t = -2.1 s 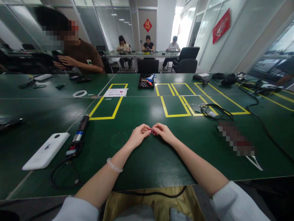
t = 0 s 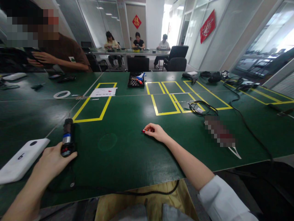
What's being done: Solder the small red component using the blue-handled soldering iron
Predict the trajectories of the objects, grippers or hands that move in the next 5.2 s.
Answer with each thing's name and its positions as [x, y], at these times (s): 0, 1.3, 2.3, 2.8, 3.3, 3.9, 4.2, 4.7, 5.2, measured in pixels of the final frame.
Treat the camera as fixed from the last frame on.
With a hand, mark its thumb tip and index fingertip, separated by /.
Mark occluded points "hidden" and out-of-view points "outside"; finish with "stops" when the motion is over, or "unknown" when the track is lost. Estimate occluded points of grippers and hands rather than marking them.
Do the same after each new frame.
black and blue corded soldering iron: [68, 137] [135, 124] [108, 129] [87, 134] [51, 142] stops
small red component: [144, 131] [139, 133] [105, 143] hidden hidden [139, 133] [139, 131] [141, 130] [141, 129]
left hand: [74, 150]/[69, 146] [141, 138]/[137, 124] [111, 140]/[105, 129] unknown

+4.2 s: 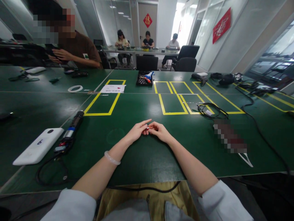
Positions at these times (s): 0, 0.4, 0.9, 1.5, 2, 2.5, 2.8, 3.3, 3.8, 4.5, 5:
black and blue corded soldering iron: [71, 131] [71, 131] [71, 131] [71, 131] [72, 130] [74, 129] [96, 124] [142, 119] [145, 119] [145, 118] [100, 124]
small red component: [147, 128] [149, 127] [149, 127] [149, 128] [148, 128] [147, 128] [147, 129] [148, 129] [146, 131] [141, 130] [94, 137]
left hand: [149, 125]/[151, 120] [149, 126]/[147, 126] [148, 128]/[148, 127] [141, 127]/[143, 123] [79, 144]/[71, 130] [83, 143]/[79, 138] [103, 138]/[97, 131] [147, 134]/[142, 123] [149, 132]/[144, 121] [146, 131]/[141, 120] [103, 135]/[95, 128]

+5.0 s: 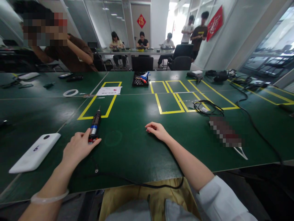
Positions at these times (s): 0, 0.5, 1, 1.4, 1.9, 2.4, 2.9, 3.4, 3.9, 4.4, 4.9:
black and blue corded soldering iron: [95, 127] [61, 132] [55, 135] stops
small red component: [91, 140] [57, 147] [56, 143] [133, 126] [144, 129] [146, 128] [145, 129] stops
left hand: [100, 138]/[92, 131] [70, 146]/[62, 140] [66, 141]/[60, 146] [133, 126]/[135, 125] [144, 125]/[146, 125] [147, 130]/[145, 129] [145, 132]/[143, 129] [146, 131]/[144, 130] [137, 128]/[139, 128] [67, 148]/[56, 136] [67, 150]/[59, 138]

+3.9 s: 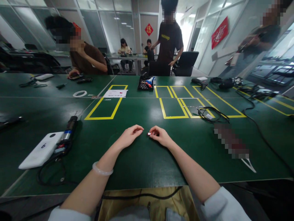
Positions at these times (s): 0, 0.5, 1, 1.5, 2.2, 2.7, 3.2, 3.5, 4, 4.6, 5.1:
black and blue corded soldering iron: [67, 134] [68, 134] [68, 134] [103, 127] [144, 125] [144, 124] [144, 123] [127, 126] [77, 134] [67, 137] [67, 137]
small red component: [149, 134] [149, 134] [148, 134] [149, 133] [149, 135] [147, 135] [144, 135] [124, 139] [74, 147] [68, 150] [93, 134]
left hand: [142, 131]/[144, 131] [76, 147]/[66, 134] [74, 148]/[68, 137] [111, 140]/[104, 131] [148, 141]/[145, 127] [148, 141]/[145, 127] [149, 135]/[144, 123] [130, 138]/[126, 127] [83, 146]/[76, 136] [74, 152]/[70, 150] [95, 136]/[97, 134]

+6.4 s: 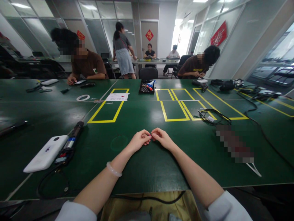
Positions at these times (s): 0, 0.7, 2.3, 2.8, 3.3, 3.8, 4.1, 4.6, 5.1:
black and blue corded soldering iron: [71, 141] [71, 141] [71, 140] [87, 136] [136, 127] [146, 126] [147, 127] [146, 126] [128, 130]
small red component: [151, 135] [151, 136] [149, 137] [149, 138] [151, 136] [149, 137] [148, 136] [147, 137] [123, 143]
left hand: [152, 136]/[150, 136] [152, 137]/[151, 136] [74, 156]/[73, 149] [92, 150]/[87, 143] [140, 142]/[136, 132] [149, 141]/[146, 130] [151, 141]/[146, 128] [150, 137]/[145, 127] [129, 141]/[123, 131]

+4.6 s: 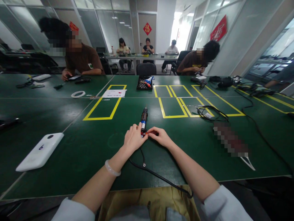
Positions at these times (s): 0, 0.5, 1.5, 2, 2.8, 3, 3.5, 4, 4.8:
black and blue corded soldering iron: [143, 123] [124, 127] [69, 134] [66, 136] stops
small red component: [144, 134] [119, 140] [64, 148] [99, 142] [149, 133] [148, 133] [148, 130] [149, 131] [148, 133]
left hand: [148, 134]/[143, 124] [126, 139]/[120, 129] [68, 151]/[67, 138] unknown

